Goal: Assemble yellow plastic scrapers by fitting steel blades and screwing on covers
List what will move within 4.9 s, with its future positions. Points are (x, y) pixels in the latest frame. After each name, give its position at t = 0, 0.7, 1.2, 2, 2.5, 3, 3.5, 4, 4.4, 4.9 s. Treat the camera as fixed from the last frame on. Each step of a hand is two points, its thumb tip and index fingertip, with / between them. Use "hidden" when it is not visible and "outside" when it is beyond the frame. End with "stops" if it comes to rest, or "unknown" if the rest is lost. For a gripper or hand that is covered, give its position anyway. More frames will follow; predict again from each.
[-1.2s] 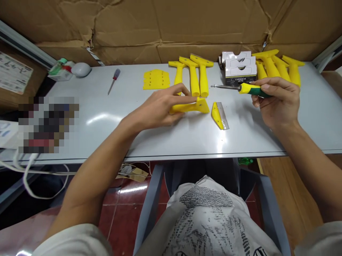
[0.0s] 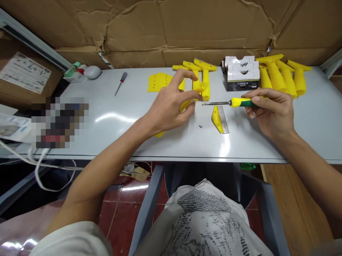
green and yellow screwdriver: (235, 102) (250, 95) (236, 105) (238, 102) stops
yellow scraper handle: (181, 109) (195, 109) (182, 103) (314, 46) (291, 73) stops
yellow cover plate: (216, 119) (216, 119) (216, 119) (216, 119) (216, 119) (216, 119) (216, 119) (224, 119) (234, 107) (227, 111)
left hand: (199, 103)/(202, 102) (199, 122)/(196, 122) (191, 98)/(202, 83) (207, 121)/(219, 113) (206, 128)/(210, 129) (208, 128)/(209, 134) (168, 110)/(169, 114) (190, 116)/(195, 116) (217, 126)/(217, 128) (169, 110)/(171, 113)
right hand: (249, 99)/(248, 96) (261, 96)/(256, 93) (236, 110)/(234, 110) (300, 64)/(307, 57) (283, 75)/(289, 70) (300, 67)/(299, 62) (231, 94)/(230, 93) (224, 114)/(217, 111) (238, 104)/(230, 101) (231, 108)/(223, 106)

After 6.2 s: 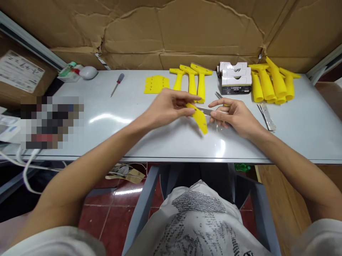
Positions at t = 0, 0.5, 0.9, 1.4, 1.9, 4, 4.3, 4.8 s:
yellow cover plate: (199, 118) (195, 115) (164, 87) (157, 80) stops
steel blade: (208, 112) (210, 115) (205, 103) (208, 100) (276, 111) (267, 115) stops
left hand: (195, 112)/(196, 97) (193, 110)/(191, 106) (166, 90)/(160, 83) (154, 91)/(149, 89) (153, 110)/(150, 102) (113, 218)/(102, 233) (134, 176)/(139, 181) (197, 105)/(196, 83)
right hand: (205, 116)/(209, 109) (209, 109)/(207, 108) (211, 108)/(213, 106) (216, 104)/(216, 98) (282, 117)/(282, 112) (283, 123)/(277, 116) (276, 121)/(270, 117) (203, 88)/(203, 89)

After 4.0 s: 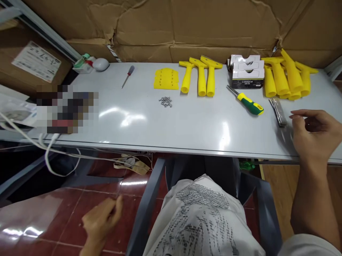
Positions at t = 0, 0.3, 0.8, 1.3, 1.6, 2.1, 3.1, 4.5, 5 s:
green and yellow screwdriver: (243, 99) (243, 99) (243, 99) (243, 99) (243, 99) (243, 99) (297, 43) (229, 82) (229, 83)
yellow scraper handle: (211, 77) (211, 77) (213, 74) (221, 54) (248, 35) (212, 62) (202, 111) (205, 112) (206, 111)
steel blade: hidden hidden hidden hidden hidden (197, 0) (225, 117) stops
left hand: (123, 202)/(113, 213) (144, 163)/(149, 168) (206, 98)/(206, 76) (205, 93)/(209, 76) (209, 97)/(211, 77) (211, 89)/(215, 73) (199, 109)/(205, 105) (203, 113)/(203, 108) (202, 113)/(203, 106)
right hand: (297, 119)/(290, 112) (289, 117)/(282, 113) (214, 80)/(214, 82) (216, 63)/(215, 62) (240, 61)/(238, 46) (213, 90)/(207, 81) (263, 56)/(266, 54) (235, 81)/(225, 73) outside/(225, 37)

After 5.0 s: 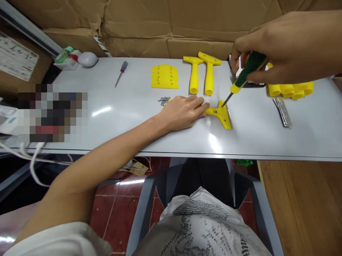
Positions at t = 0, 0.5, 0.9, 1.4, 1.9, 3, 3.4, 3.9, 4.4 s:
green and yellow screwdriver: (238, 84) (239, 85) (239, 84) (240, 83) (238, 82) (253, 100) (253, 101) (248, 102) (243, 107)
right hand: outside/(231, 32) (240, 78)/(239, 68) (244, 88)/(233, 66) (243, 84)/(234, 73) (239, 86)/(233, 75) (260, 94)/(259, 91) (256, 96)/(257, 92) (263, 97)/(249, 100) (245, 108)/(237, 103)

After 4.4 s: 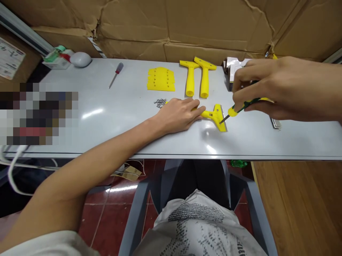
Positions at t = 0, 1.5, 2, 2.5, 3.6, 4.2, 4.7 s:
green and yellow screwdriver: (236, 110) (238, 101) (241, 101) (261, 101) (239, 113) stops
yellow scraper handle: (204, 114) (202, 113) (203, 112) (200, 111) (142, 100) (139, 98) (136, 95)
left hand: (201, 116)/(200, 110) (200, 114)/(200, 110) (199, 114)/(199, 109) (198, 112)/(197, 110) (144, 100)/(140, 100) (142, 100)/(132, 99) (143, 102)/(131, 95)
right hand: (239, 110)/(231, 106) (231, 103)/(242, 83) (247, 105)/(233, 90) (268, 104)/(267, 97) (192, 105)/(178, 102) (177, 105)/(162, 106) (172, 99)/(167, 102)

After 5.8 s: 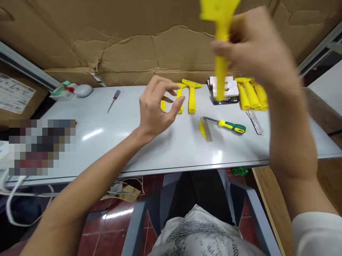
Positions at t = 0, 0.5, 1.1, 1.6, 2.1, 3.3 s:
steel blade: (207, 129) (207, 129) (207, 129) (206, 125) (205, 120) (201, 119)
left hand: (185, 99)/(177, 93) (172, 105)/(176, 106) (181, 119)/(187, 120) (184, 122)/(189, 123) (195, 125)/(197, 121) (195, 124)/(194, 122)

